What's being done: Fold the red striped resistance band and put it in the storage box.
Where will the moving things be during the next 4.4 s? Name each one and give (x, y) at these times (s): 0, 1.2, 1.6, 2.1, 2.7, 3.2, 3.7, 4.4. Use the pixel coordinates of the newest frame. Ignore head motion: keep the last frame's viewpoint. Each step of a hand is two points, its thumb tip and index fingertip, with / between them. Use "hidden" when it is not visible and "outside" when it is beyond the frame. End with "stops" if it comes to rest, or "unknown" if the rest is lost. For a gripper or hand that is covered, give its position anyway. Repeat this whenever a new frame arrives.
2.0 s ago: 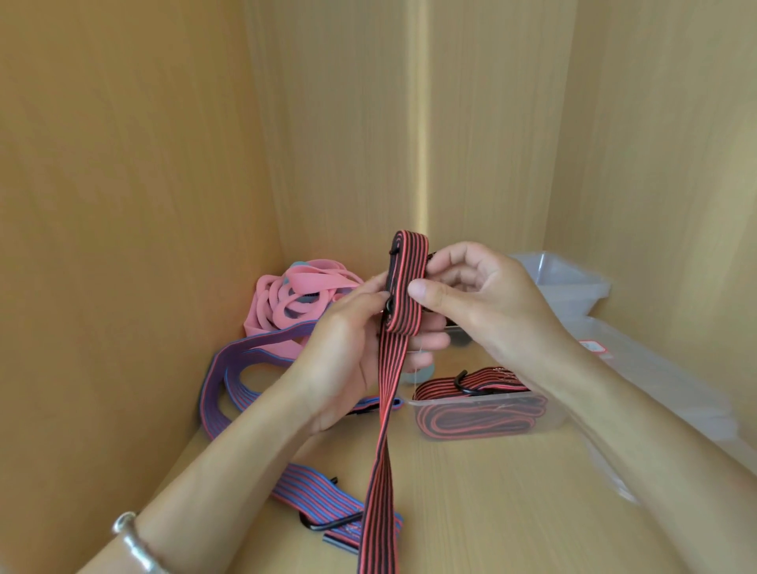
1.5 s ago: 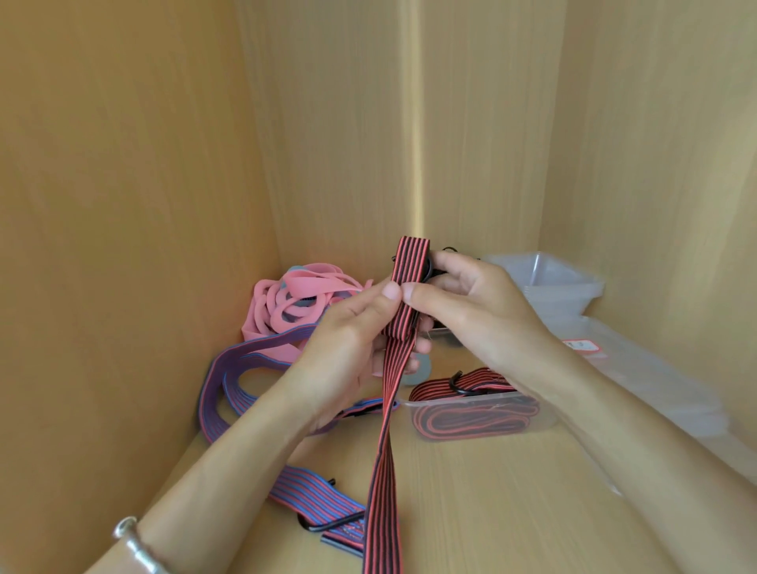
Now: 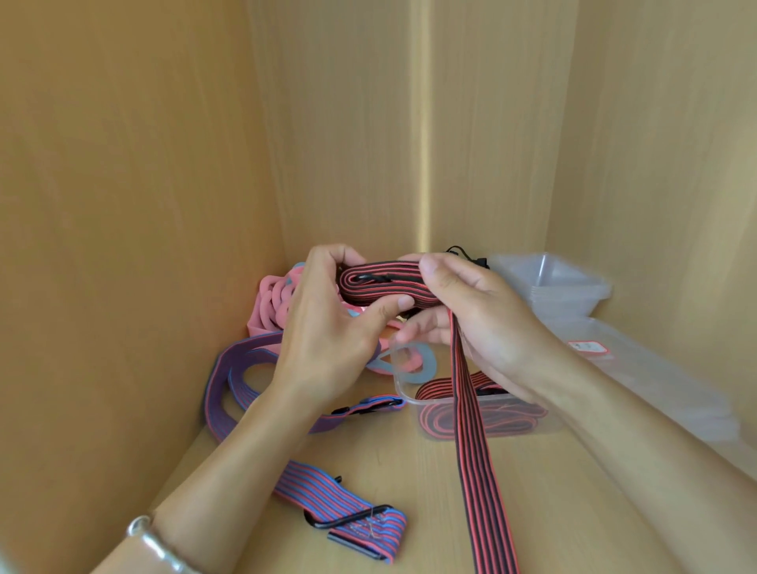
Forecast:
red and black striped resistance band: (390, 284) (434, 312) (386, 249) (392, 294) (404, 261) (387, 343) (386, 297) (392, 293)
left hand: (408, 294)/(366, 270) (435, 318)/(415, 283) (396, 269)/(368, 240) (367, 248)/(380, 276) (363, 259)/(371, 249) (409, 283)/(397, 308) (364, 249)/(370, 252) (347, 239)/(372, 274)
right hand: (419, 263)/(384, 272) (432, 247)/(408, 247) (387, 267)/(391, 204) (407, 299)/(373, 262) (430, 245)/(415, 220) (408, 283)/(377, 290) (390, 283)/(379, 231) (418, 299)/(373, 265)

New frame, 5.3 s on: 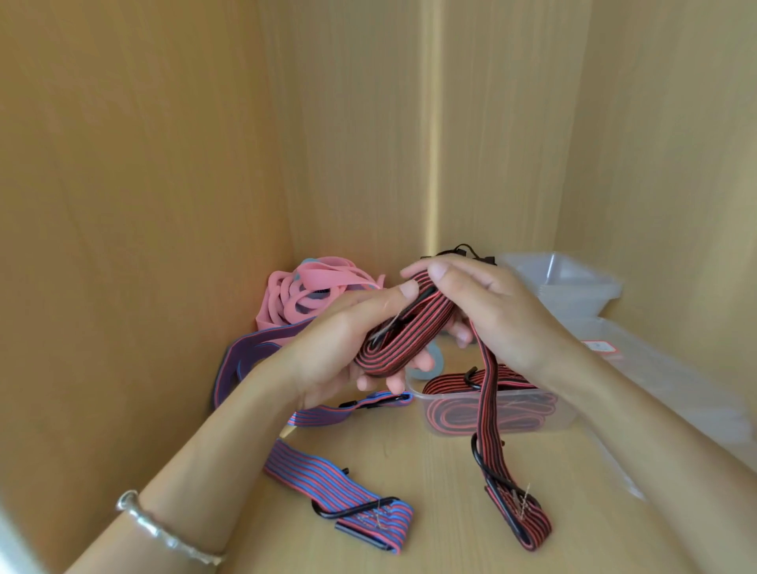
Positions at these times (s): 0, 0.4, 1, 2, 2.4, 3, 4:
red and black striped resistance band: (405, 328) (406, 303) (362, 272) (382, 302) (393, 315) (366, 283) (351, 259)
left hand: (414, 290)/(442, 332) (407, 255)/(429, 313) (344, 230)/(388, 245) (367, 248)/(374, 283) (395, 260)/(394, 306) (340, 239)/(384, 271) (327, 231)/(370, 241)
right hand: (428, 264)/(400, 283) (421, 263)/(401, 233) (387, 300)/(374, 255) (434, 261)/(442, 280) (461, 245)/(464, 259) (415, 294)/(420, 306) (370, 315)/(378, 272)

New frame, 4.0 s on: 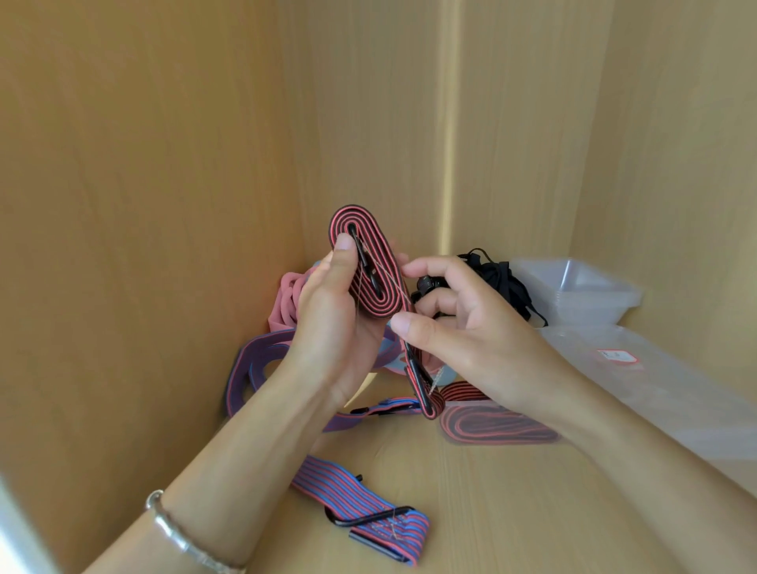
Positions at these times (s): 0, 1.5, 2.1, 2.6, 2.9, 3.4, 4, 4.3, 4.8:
red and black striped resistance band: (368, 263) (439, 284) (438, 277) (449, 267) (491, 281) (494, 357) (491, 368) (488, 370) (473, 366)
left hand: (345, 234)/(386, 245) (448, 277)/(445, 278) (438, 258)/(428, 257) (430, 269)/(436, 259) (455, 298)/(456, 285) (464, 331)/(472, 340) (465, 329)/(466, 360) (463, 332)/(463, 367) (443, 292)/(464, 320)
right hand: (388, 319)/(396, 276) (464, 241)/(458, 245) (437, 271)/(445, 253) (411, 322)/(414, 261) (475, 300)/(450, 278) (478, 359)/(485, 377) (478, 362)/(472, 382) (473, 364)/(467, 386) (473, 307)/(467, 348)

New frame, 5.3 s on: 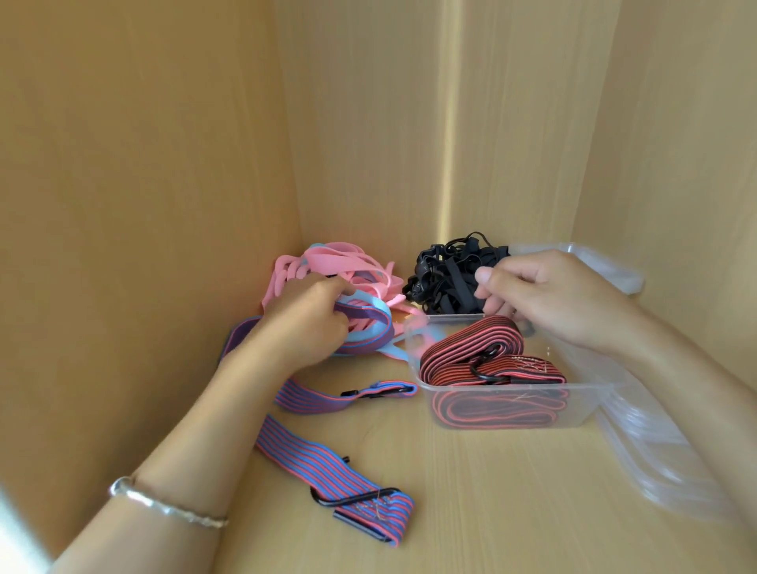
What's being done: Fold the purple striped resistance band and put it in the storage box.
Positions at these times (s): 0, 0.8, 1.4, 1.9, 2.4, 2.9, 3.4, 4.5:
purple striped resistance band: (296, 355) (298, 240) (334, 269) (315, 367) (346, 288) (361, 250) (383, 231) (394, 257)
left hand: (332, 315)/(354, 290) (306, 233)/(323, 239) (311, 257)/(317, 211) (321, 270)/(346, 223) (361, 242)/(388, 224) (352, 238)/(375, 225) (379, 243)/(396, 222) (411, 274)/(415, 243)
right hand: (475, 270)/(475, 303) (330, 331)/(329, 301) (342, 345)/(356, 349) (334, 361)/(318, 353) (386, 263)/(394, 239) (420, 239)/(419, 220) (427, 231)/(437, 230) (425, 222)/(426, 221)

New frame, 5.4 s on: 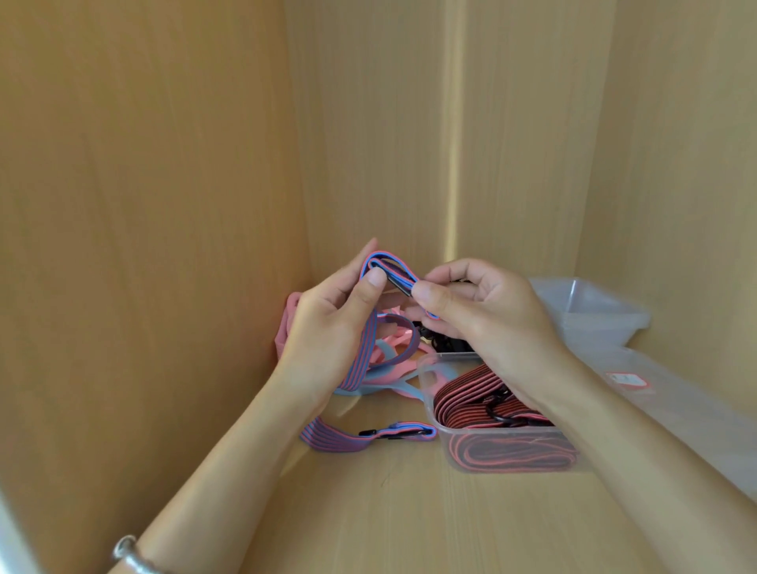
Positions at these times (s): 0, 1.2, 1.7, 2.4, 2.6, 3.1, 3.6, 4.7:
purple striped resistance band: (393, 278) (415, 273) (425, 266) (420, 281) (426, 277) (420, 284) (414, 298) (435, 292)
left hand: (383, 268)/(384, 236) (407, 285)/(432, 253) (426, 321)/(451, 285) (401, 311)/(431, 296) (408, 313)/(434, 284) (386, 291)/(404, 275) (398, 295)/(429, 283) (415, 279)/(433, 268)
right hand: (410, 289)/(422, 285) (406, 285)/(426, 263) (411, 283)/(436, 260) (424, 299)/(418, 265) (426, 300)/(425, 270) (424, 302)/(439, 279) (419, 323)/(436, 315) (411, 298)/(418, 284)

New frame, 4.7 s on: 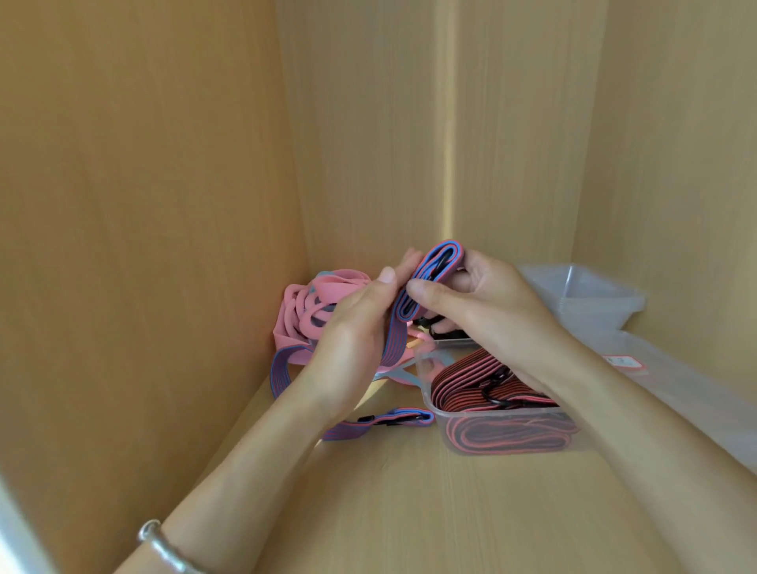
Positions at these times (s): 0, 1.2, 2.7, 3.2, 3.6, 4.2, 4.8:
purple striped resistance band: (428, 278) (548, 198) (585, 151) (528, 226) (491, 230) (448, 264) (460, 265)
left hand: (408, 265)/(426, 254) (312, 255)/(310, 242) (247, 148)/(264, 92) (328, 354)/(323, 344) (453, 311)/(432, 267) (405, 236)/(419, 240) (418, 269)/(436, 253)
right hand: (405, 285)/(412, 270) (548, 180)/(552, 183) (566, 143)/(572, 145) (517, 213)/(522, 218) (472, 227)/(479, 226) (425, 265)/(427, 254) (441, 265)/(444, 261)

